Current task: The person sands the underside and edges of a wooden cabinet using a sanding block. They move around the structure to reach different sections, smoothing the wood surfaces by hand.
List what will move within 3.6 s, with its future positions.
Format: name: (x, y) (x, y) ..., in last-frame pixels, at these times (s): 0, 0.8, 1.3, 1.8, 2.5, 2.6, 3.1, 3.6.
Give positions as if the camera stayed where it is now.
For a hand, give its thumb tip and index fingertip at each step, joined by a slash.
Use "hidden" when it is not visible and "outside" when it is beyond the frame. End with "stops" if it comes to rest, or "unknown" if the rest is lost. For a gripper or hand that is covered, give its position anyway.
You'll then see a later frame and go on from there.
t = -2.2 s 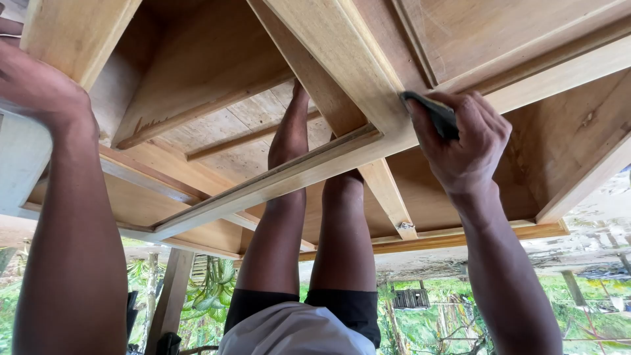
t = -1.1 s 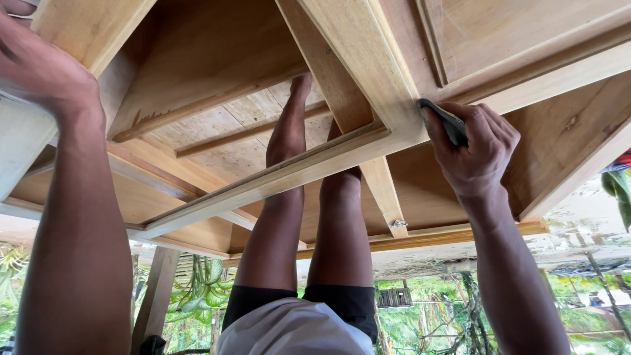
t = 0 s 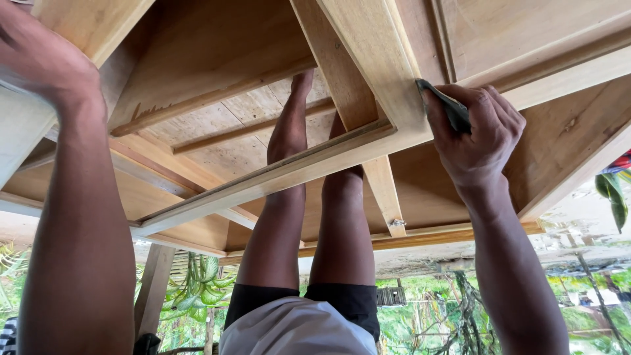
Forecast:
dark grey sandpaper sheet: (451, 106) (449, 100) (433, 15) outside outside (429, 45) outside outside
wooden cabinet door with half panel: (375, 57) (381, 51) (364, 30) (349, 12) (352, 10) (348, 9) (351, 18) (351, 19)
left hand: outside/(10, 28) outside/(18, 31) outside outside outside stops
right hand: (425, 89)/(440, 93) (425, 78)/(446, 81) outside unknown

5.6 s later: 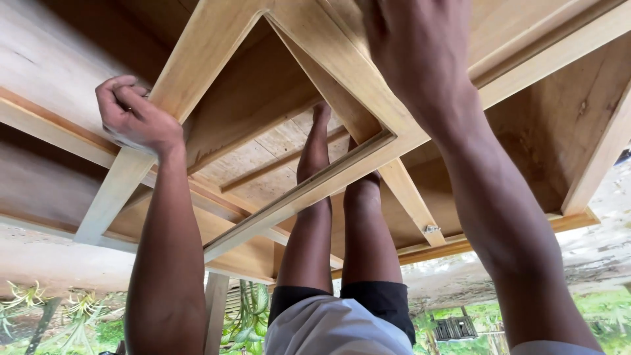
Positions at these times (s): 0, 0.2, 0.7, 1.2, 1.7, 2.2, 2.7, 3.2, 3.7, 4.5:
dark grey sandpaper sheet: hidden (364, 68) (352, 51) (361, 51) (321, 4) (376, 29) outside outside outside (444, 121)
left hand: (120, 91)/(135, 83) (117, 86)/(135, 80) (114, 81)/(134, 79) (118, 83)/(135, 79) (121, 90)/(138, 82) (123, 94)/(137, 82) (119, 95)/(132, 82) (122, 88)/(137, 84) (124, 86)/(138, 82) (113, 92)/(104, 79)

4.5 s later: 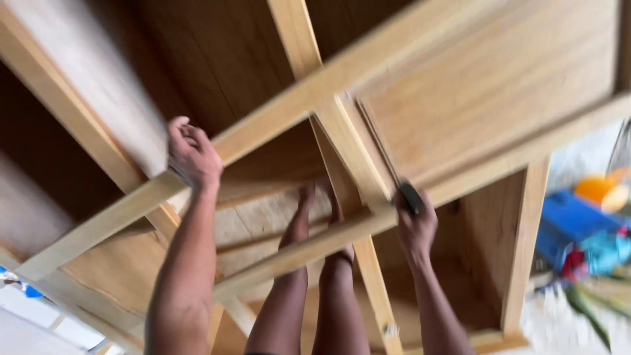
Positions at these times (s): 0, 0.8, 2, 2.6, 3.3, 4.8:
dark grey sandpaper sheet: (410, 197) (404, 213) (556, 308) (473, 298) (402, 73) (484, 166)
wooden cabinet door with half panel: (353, 153) (352, 170) (361, 264) (267, 118) (244, 37) (318, 160)
left hand: (189, 128)/(188, 119) (325, 230)/(328, 219) outside/(292, 294) (131, 187)/(42, 144) (51, 22)/outside (245, 122)/(228, 96)
right hand: (400, 191)/(408, 197) (406, 204)/(405, 196) (565, 304)/(584, 255) (480, 282)/(477, 282) (418, 35)/(415, 41) (476, 149)/(499, 131)

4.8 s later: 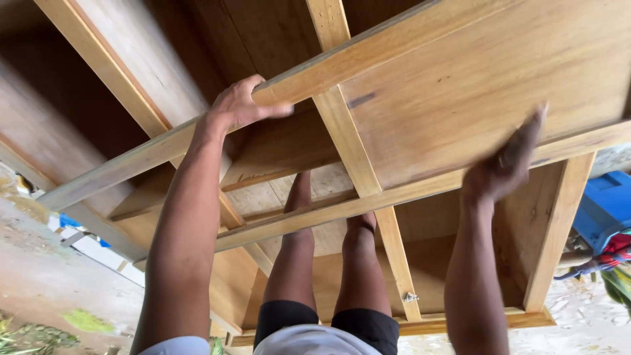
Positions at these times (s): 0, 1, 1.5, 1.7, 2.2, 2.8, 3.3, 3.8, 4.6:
dark grey sandpaper sheet: (515, 150) (456, 72) (428, 35) (443, 24) outside (415, 50) outside outside (575, 157)
wooden cabinet door with half panel: (347, 140) (364, 128) (381, 135) (384, 136) (377, 142) (382, 141) (386, 142) (376, 143) (356, 144)
left hand: (280, 105)/(264, 79) (312, 19)/(298, 10) (332, 16)/outside (332, 21)/(325, 3) (332, 25)/(321, 8) (337, 23)/(326, 6) (343, 26)/(336, 9) (339, 29)/(333, 15) (328, 23)/(319, 11)
right hand: (508, 132)/(533, 115) (516, 11)/(514, 8) (441, 54)/(429, 12) unknown

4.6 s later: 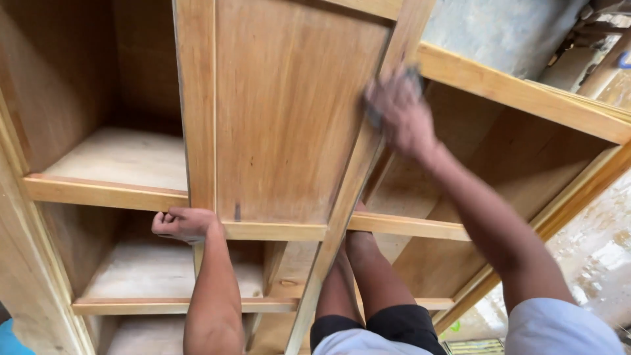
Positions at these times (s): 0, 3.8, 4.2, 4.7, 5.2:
dark grey sandpaper sheet: (392, 97) (360, 155) (362, 159) (366, 164) hidden
wooden cabinet door with half panel: (271, 232) (257, 233) (258, 234) (272, 210) (280, 208)
left hand: (172, 217)/(162, 219) (364, 207)/(346, 192) (345, 241)/(328, 230) (322, 304)/(305, 296) (329, 292)/(305, 290)
right hand: (381, 119)/(368, 96) (389, 147)/(340, 159) (355, 145)/(331, 137) (353, 193)/(340, 176) unknown

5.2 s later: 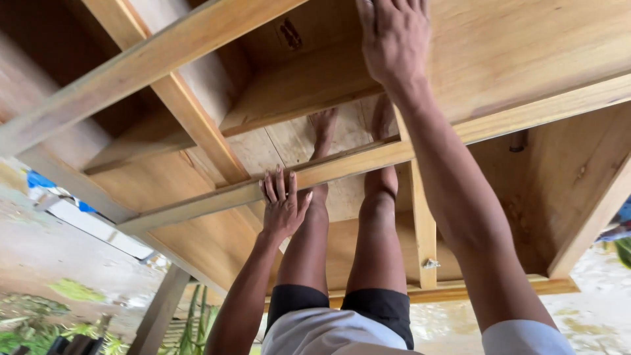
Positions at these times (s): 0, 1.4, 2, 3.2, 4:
wooden cabinet door with half panel: (380, 69) (405, 54) (420, 43) (253, 54) (414, 44)
dark-handled chisel: (519, 140) (519, 140) hidden (517, 137) (489, 84)
left hand: (312, 198)/(292, 172) outside outside outside outside

